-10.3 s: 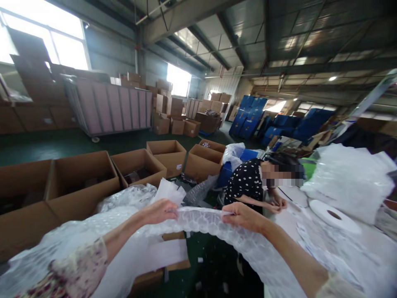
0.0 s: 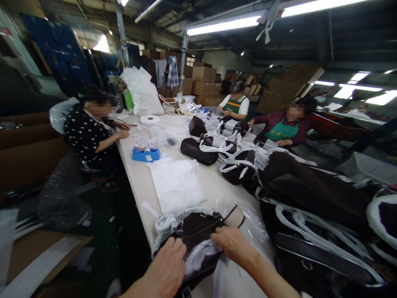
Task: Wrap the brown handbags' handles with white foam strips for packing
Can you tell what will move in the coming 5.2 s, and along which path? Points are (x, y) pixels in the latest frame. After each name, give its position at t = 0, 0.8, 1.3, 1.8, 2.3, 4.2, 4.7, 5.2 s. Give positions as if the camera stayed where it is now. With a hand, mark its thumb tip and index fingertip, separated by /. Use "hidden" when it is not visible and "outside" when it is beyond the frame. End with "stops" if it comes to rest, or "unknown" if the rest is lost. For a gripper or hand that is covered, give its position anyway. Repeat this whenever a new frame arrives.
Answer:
clear air-cushion bubble wrap sheet: (202, 255) (183, 267) (182, 269) (219, 245) (207, 258) (223, 226) hidden hidden
dark brown handbag with wrapped handles: (195, 240) (190, 241) (192, 241) (192, 238) (192, 244) (196, 224) (204, 228) (202, 229)
left hand: (183, 276)/(185, 267) (162, 223)/(159, 224) (161, 209)/(159, 202) (207, 269)/(216, 262) (205, 237)/(208, 225) (218, 254)/(222, 231) (222, 236)/(227, 236) (198, 239)/(214, 239)
right hand: (221, 241)/(216, 243) (208, 260)/(190, 240) (200, 256)/(197, 261) (206, 277)/(199, 273) (207, 273)/(201, 273) (239, 213)/(239, 213) (216, 228)/(235, 214) (216, 255)/(223, 243)

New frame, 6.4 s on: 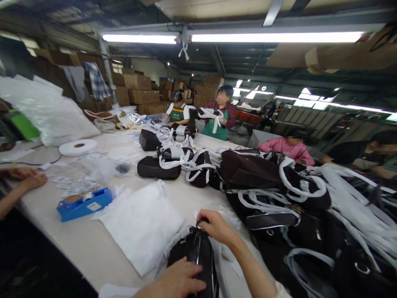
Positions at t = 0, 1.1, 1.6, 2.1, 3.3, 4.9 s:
dark brown handbag with wrapped handles: (194, 263) (191, 294) outside outside outside (175, 252)
white foam strip: (118, 291) (118, 291) (118, 291) (118, 291) hidden outside
left hand: (191, 290)/(204, 292) (198, 213)/(194, 209) (190, 214)/(186, 213) (171, 244)/(169, 233) (204, 250)/(204, 248) (109, 295)/(114, 294)

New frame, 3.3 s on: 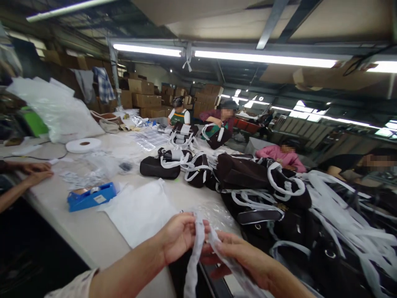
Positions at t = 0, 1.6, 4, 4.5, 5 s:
dark brown handbag with wrapped handles: (195, 277) (174, 239) (191, 249) (191, 237) (188, 243)
white foam strip: hidden (124, 275) (196, 208) (199, 198) (204, 206)
left hand: (200, 221)/(200, 219) (117, 268)/(121, 270) (201, 203)/(201, 226) (209, 200)/(200, 199) (207, 198)/(198, 200)
right hand: (216, 241)/(203, 240) (165, 211)/(166, 214) (207, 223)/(207, 224) (220, 194)/(210, 192) (204, 204)/(207, 204)

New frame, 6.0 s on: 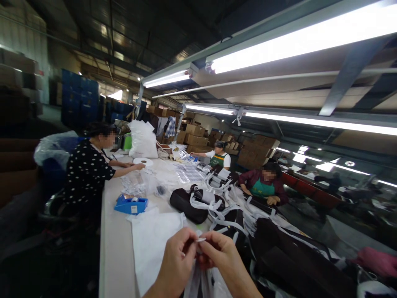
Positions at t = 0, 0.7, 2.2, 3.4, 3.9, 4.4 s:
dark brown handbag with wrapped handles: (198, 290) (188, 296) hidden outside outside outside
white foam strip: (200, 240) (200, 248) (237, 263) stops
left hand: (198, 241)/(199, 247) (192, 244)/(199, 250) (215, 233)/(218, 239) outside outside outside

